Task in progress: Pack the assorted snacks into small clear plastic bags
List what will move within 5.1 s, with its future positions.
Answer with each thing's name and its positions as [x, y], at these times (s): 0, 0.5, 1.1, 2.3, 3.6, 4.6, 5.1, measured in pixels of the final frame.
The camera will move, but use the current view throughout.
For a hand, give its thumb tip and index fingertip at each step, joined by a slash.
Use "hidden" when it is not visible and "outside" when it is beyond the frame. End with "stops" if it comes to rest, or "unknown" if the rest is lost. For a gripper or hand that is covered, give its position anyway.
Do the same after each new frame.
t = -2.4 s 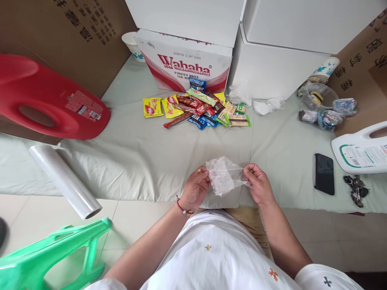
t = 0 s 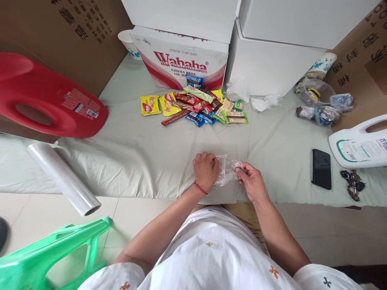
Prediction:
clear plastic wrap sheet: [226, 170] [221, 166] [226, 169] [245, 154] [233, 172] [220, 179] [220, 180]
left hand: [216, 158]/[215, 162] [192, 152]/[189, 158] [202, 151]/[197, 156] [217, 130]/[211, 133] [199, 155]/[199, 163] [189, 165]/[189, 173] [187, 166]/[187, 174]
right hand: [235, 167]/[236, 170] [249, 165]/[251, 167] [258, 173]/[263, 151] [248, 172]/[247, 175] [265, 168]/[268, 165] [227, 171]/[221, 167] [219, 184]/[213, 181]

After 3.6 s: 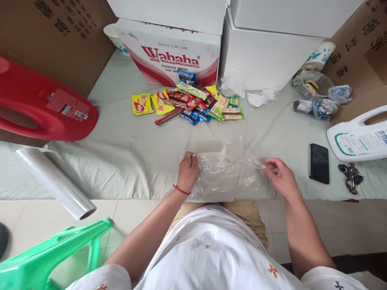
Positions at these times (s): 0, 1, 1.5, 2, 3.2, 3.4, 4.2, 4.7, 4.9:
clear plastic wrap sheet: [230, 171] [217, 178] [216, 179] [219, 179] [213, 160] [210, 162] [213, 158] [211, 166] [211, 166]
left hand: [195, 154]/[195, 162] [185, 165]/[185, 173] [182, 166]/[183, 174] [184, 172]/[186, 177] [188, 153]/[193, 152] [183, 153]/[189, 153] [202, 163]/[195, 149] [190, 165]/[184, 147] [193, 167]/[186, 148]
right hand: [262, 165]/[265, 162] [224, 170]/[218, 166] [215, 183]/[209, 180] [210, 150]/[214, 151] [202, 177]/[209, 181] [214, 173]/[210, 178] [206, 186]/[200, 176] [250, 161]/[250, 151] [244, 133]/[240, 120]

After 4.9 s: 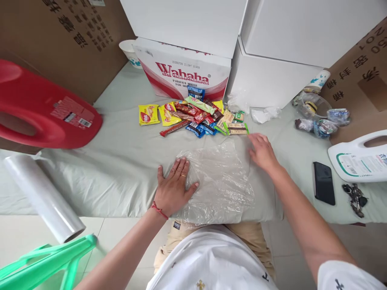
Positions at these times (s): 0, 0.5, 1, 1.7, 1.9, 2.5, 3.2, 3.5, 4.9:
clear plastic wrap sheet: [216, 181] [215, 185] [211, 190] [215, 187] [214, 187] [211, 190] [212, 188] [210, 188] [203, 199]
green-edged cracker packet: [237, 129] [235, 147] [205, 183] [210, 182] [210, 182] hidden hidden hidden hidden
green-edged cracker packet: [224, 121] [224, 121] [224, 121] [227, 117] [232, 121] [203, 183] [207, 179] [206, 179] [203, 182]
left hand: [197, 182]/[191, 161] [195, 200]/[188, 165] [194, 202]/[188, 165] [193, 203]/[188, 165] [192, 203]/[188, 165] [194, 202]/[188, 165] [181, 196]/[181, 167] [189, 177]/[167, 154] [160, 183]/[170, 184]
right hand: [250, 148]/[246, 136] [233, 158]/[232, 144] [211, 192]/[205, 174] [219, 120]/[235, 117] [230, 129]/[240, 120] [213, 189]/[202, 174] [207, 161]/[204, 146] [207, 158]/[206, 159] [221, 190]/[201, 191]

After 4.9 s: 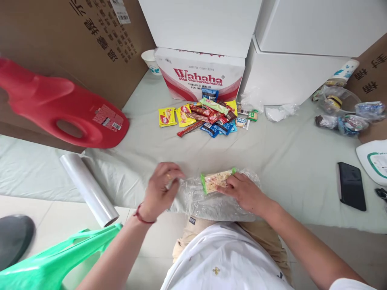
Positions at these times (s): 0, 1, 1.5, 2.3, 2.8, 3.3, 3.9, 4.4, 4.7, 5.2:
clear plastic wrap sheet: [219, 196] [235, 192] [237, 187] [218, 182] [211, 181] [227, 179] [234, 172] [230, 173] [215, 175] [212, 180]
green-edged cracker packet: [218, 180] [226, 179] [224, 177] [214, 181] [216, 180] [226, 177] [227, 174] [226, 173] [222, 175] [214, 178]
left hand: [180, 179]/[188, 181] [219, 188]/[230, 183] [216, 188]/[229, 183] [200, 184]/[200, 169] [184, 186]/[183, 187] [218, 185]/[227, 171] [219, 183]/[225, 171] [219, 183]/[229, 173] [216, 184]/[222, 182] [195, 191]/[191, 195]
right hand: [236, 188]/[216, 188] [264, 164]/[260, 166] [237, 218]/[230, 214] [218, 172]/[218, 174] [218, 167]/[219, 169] [219, 163]/[217, 161] [248, 153]/[250, 154] [237, 162]/[240, 164] [217, 172]/[215, 174] [210, 201]/[209, 181]

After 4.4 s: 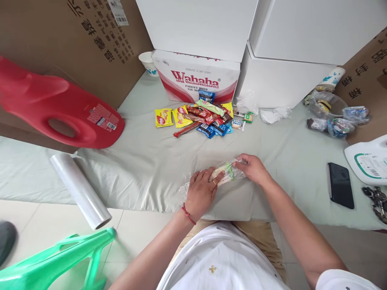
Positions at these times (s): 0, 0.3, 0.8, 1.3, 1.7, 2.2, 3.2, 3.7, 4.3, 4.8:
clear plastic wrap sheet: [225, 173] [211, 175] [208, 180] [217, 173] [216, 177] [217, 174] [218, 179] [218, 181] [219, 183] [220, 183]
green-edged cracker packet: [221, 173] [217, 175] [210, 179] [217, 173] [216, 177] [217, 174] [218, 179] [218, 181] [219, 183] [220, 183]
left hand: [215, 183]/[224, 174] [212, 185]/[217, 183] [190, 192]/[186, 195] [209, 178]/[211, 183] [206, 181]/[214, 179] [217, 184]/[216, 174] [224, 187]/[215, 173] [225, 188]/[213, 175] [215, 178]/[220, 170] [227, 190]/[217, 175]
right hand: [232, 162]/[235, 164] [212, 172]/[211, 174] [205, 201]/[205, 182] [214, 195]/[206, 182] [222, 193]/[221, 173] [225, 191]/[216, 184] [222, 175]/[214, 171] [223, 184]/[215, 174] [218, 187]/[214, 172] [227, 190]/[215, 174]

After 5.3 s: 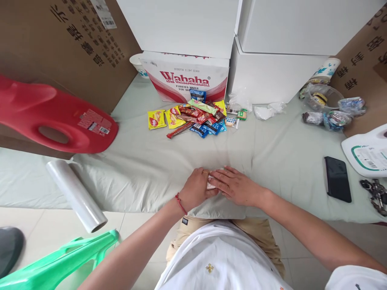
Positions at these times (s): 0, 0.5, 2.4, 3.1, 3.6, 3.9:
clear plastic wrap sheet: [211, 182] [237, 176] [294, 113] stops
green-edged cracker packet: [211, 182] [237, 176] [294, 113] stops
crumpled clear plastic wrap: [270, 110] [270, 110] [267, 114] [224, 168] [260, 171] [252, 174]
left hand: [221, 189]/[212, 182] [215, 162]/[224, 156] [181, 194]/[176, 192] [225, 165]/[221, 169] [213, 146]/[209, 149] [250, 191]/[252, 184]
right hand: [223, 191]/[208, 182] [238, 179]/[231, 174] [269, 116]/[271, 120] [237, 187]/[239, 177] [265, 172]/[267, 174] [254, 176]/[255, 175]

